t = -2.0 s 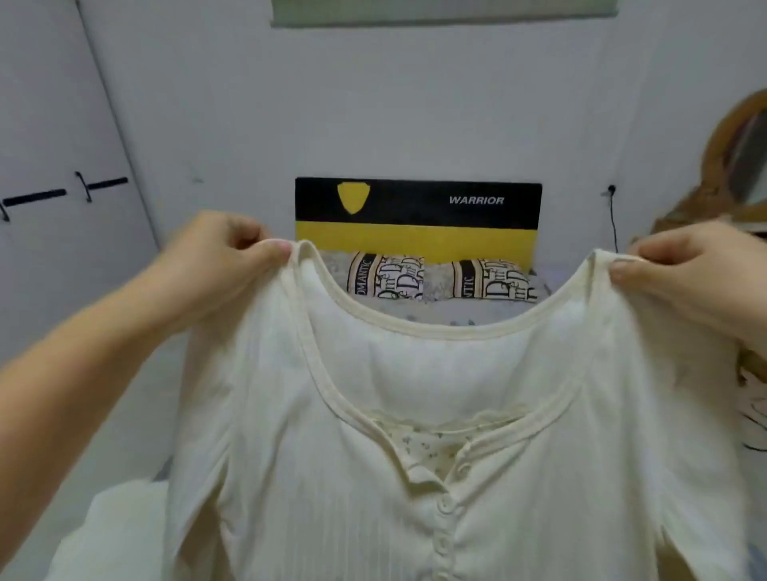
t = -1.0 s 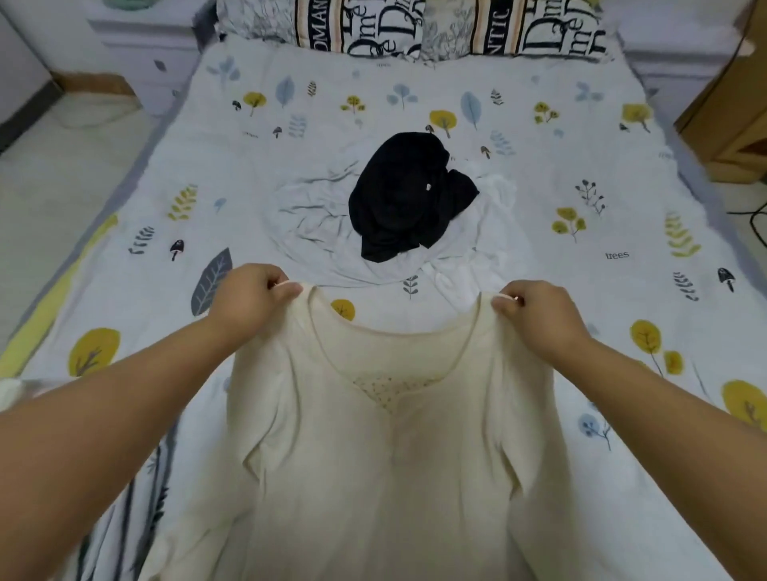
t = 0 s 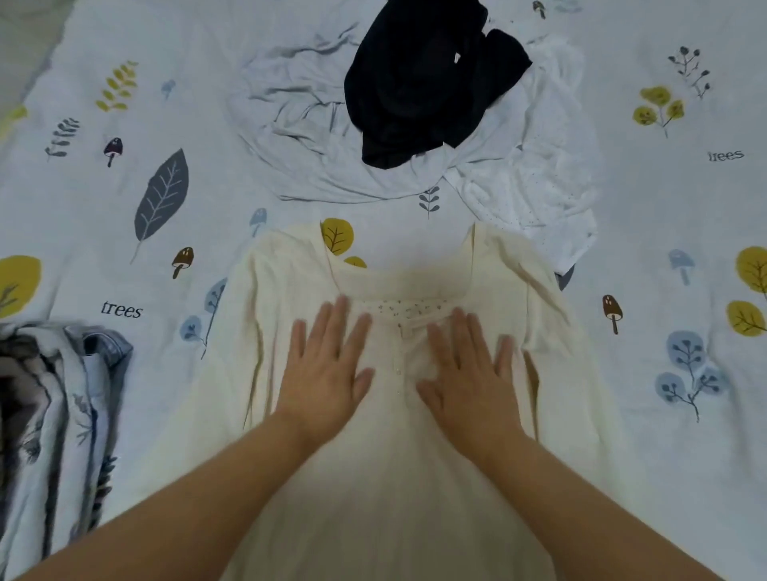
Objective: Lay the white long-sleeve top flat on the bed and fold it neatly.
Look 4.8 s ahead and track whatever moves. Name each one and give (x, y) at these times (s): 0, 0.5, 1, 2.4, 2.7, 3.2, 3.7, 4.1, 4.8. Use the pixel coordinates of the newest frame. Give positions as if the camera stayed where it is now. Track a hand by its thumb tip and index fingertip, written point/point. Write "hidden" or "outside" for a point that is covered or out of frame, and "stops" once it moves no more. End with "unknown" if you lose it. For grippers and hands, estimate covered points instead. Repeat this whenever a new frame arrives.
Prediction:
white long-sleeve top: (398, 431) (371, 469) (389, 479) (395, 454) (393, 456) (398, 455) (406, 467) (449, 475) (430, 556)
left hand: (369, 362)/(358, 306) (290, 421)/(290, 388) (219, 386)/(218, 389) (292, 276)/(295, 283) (266, 250)/(263, 252) (371, 404)/(377, 382) (407, 411)/(408, 367) (444, 460)/(445, 406) (518, 438)/(520, 466)
right hand: (421, 374)/(439, 316) (395, 458)/(407, 397) (319, 494)/(321, 459) (503, 508)/(515, 481) (513, 512)/(487, 486) (443, 516)/(432, 529) (470, 540)/(491, 490) (564, 508)/(580, 457) (461, 483)/(455, 462)

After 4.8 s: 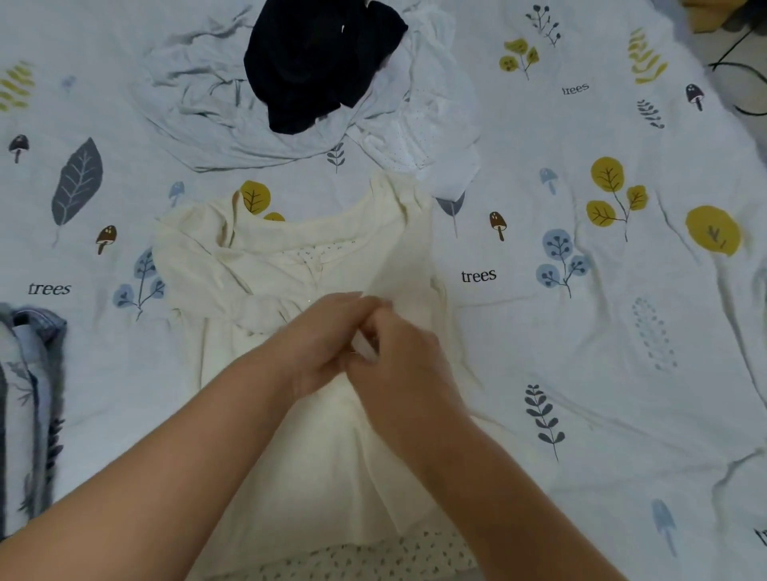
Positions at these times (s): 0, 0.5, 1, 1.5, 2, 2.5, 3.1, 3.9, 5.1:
white long-sleeve top: (336, 401) (335, 386) (315, 390) (304, 386) (313, 384) (290, 395) (321, 387) (299, 327) (311, 272)
left hand: (397, 303)/(401, 322) (339, 359)/(325, 403) (279, 371)/(279, 383) (237, 412)/(231, 421) (217, 454)/(225, 418) (215, 500)/(220, 533) outside/(222, 525) (166, 322)/(176, 315) (197, 269)/(197, 273)
right hand: (348, 335)/(347, 326) (460, 403)/(451, 407) (424, 399)/(416, 399) (267, 440)/(269, 422) (423, 299)/(416, 282) (318, 414)/(308, 360) outside/(407, 458) (424, 306)/(416, 319) (402, 246)/(420, 243)

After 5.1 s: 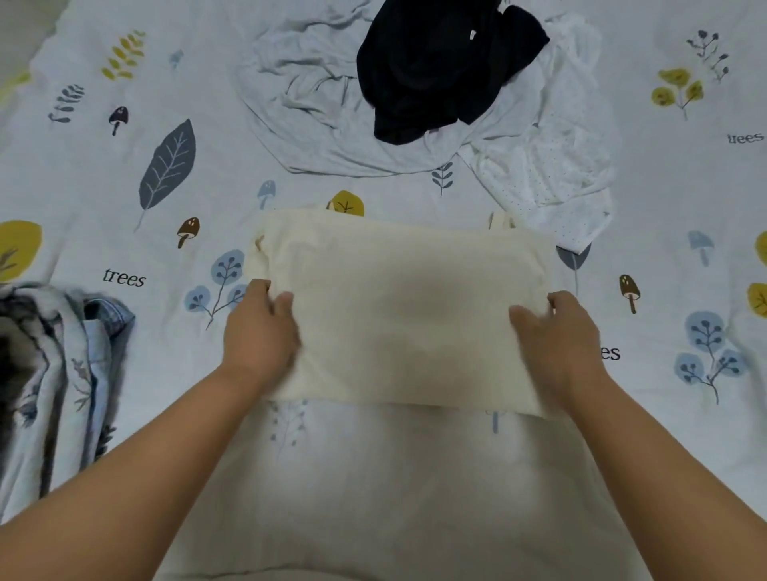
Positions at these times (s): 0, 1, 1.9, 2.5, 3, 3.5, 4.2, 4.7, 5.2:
white long-sleeve top: (405, 314) (395, 394) (402, 399) (322, 439) (321, 405) (285, 409) (301, 403) (227, 509) hidden
left hand: (281, 288)/(279, 290) (333, 346)/(319, 298) (400, 452)/(384, 394) (278, 362)/(315, 356) (318, 365)/(282, 360) (259, 358)/(224, 308) (303, 414)/(256, 340) (229, 510)/(213, 407) unknown
right hand: (518, 302)/(534, 299) (465, 359)/(489, 308) (531, 436)/(553, 395) (336, 430)/(337, 406) (322, 499)/(309, 410) (293, 449)/(308, 392) (330, 415)/(384, 377) (296, 496)/(331, 425) unknown

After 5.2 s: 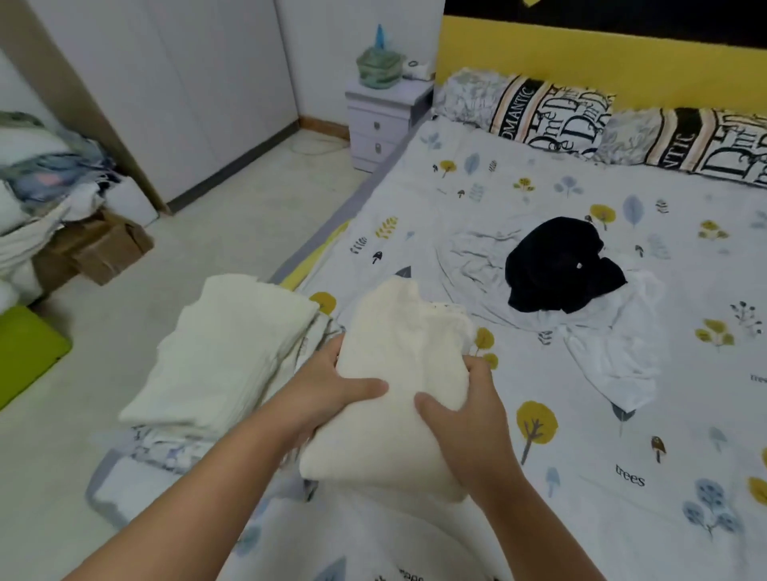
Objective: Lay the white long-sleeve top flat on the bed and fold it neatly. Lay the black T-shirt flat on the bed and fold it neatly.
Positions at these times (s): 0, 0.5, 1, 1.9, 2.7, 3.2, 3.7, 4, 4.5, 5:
white long-sleeve top: (398, 383) (175, 313) (175, 329) (156, 336) (201, 279) stops
black T-shirt: (560, 265) (560, 265) (560, 265) (560, 265) (560, 265) (560, 265) (560, 265) (560, 265) (554, 288) (550, 289)
left hand: (393, 389)/(376, 341) (188, 305)/(193, 280) (155, 313)/(169, 307) (171, 317)/(189, 306) (462, 346)/(465, 329) (549, 332)/(547, 326) (528, 318)/(537, 303) (523, 310)/(545, 283) (527, 327)/(522, 325) (534, 215)/(531, 234)
right hand: (418, 392)/(445, 360) (214, 318)/(254, 294) (198, 347)/(237, 321) (184, 367)/(222, 353) (545, 392)/(541, 357) (649, 373)/(640, 366) (591, 334)/(588, 310) (580, 312)/(570, 280) (556, 329)/(552, 326) (616, 297)/(624, 303)

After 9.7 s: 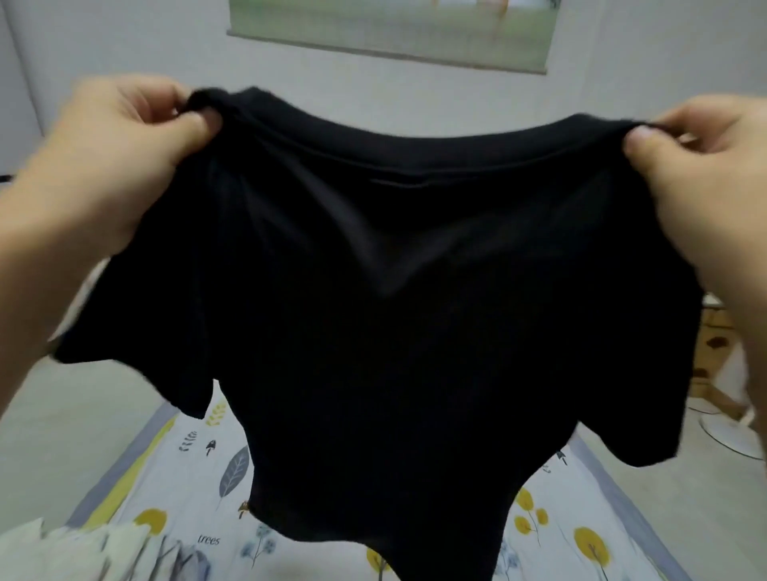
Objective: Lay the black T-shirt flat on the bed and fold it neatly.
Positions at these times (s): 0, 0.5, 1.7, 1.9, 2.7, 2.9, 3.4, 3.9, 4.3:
black T-shirt: (386, 335) (402, 419) (365, 575) (366, 564) (363, 574) (363, 568) (359, 561) (359, 555) (358, 553)
left hand: (226, 100)/(244, 120) (304, 292)/(306, 306) (315, 505)/(299, 507) (296, 485)/(286, 488) (284, 504)/(272, 497) (286, 499)/(279, 502) (328, 484)/(325, 499) (313, 470)/(311, 477) (337, 488)/(331, 465)
right hand: (613, 120)/(605, 147) (515, 274)/(516, 288) (410, 501)/(414, 506) (432, 483)/(431, 484) (431, 510)/(441, 501) (431, 505)/(437, 507) (392, 491)/(392, 492) (403, 476)/(406, 475) (374, 487)/(389, 462)

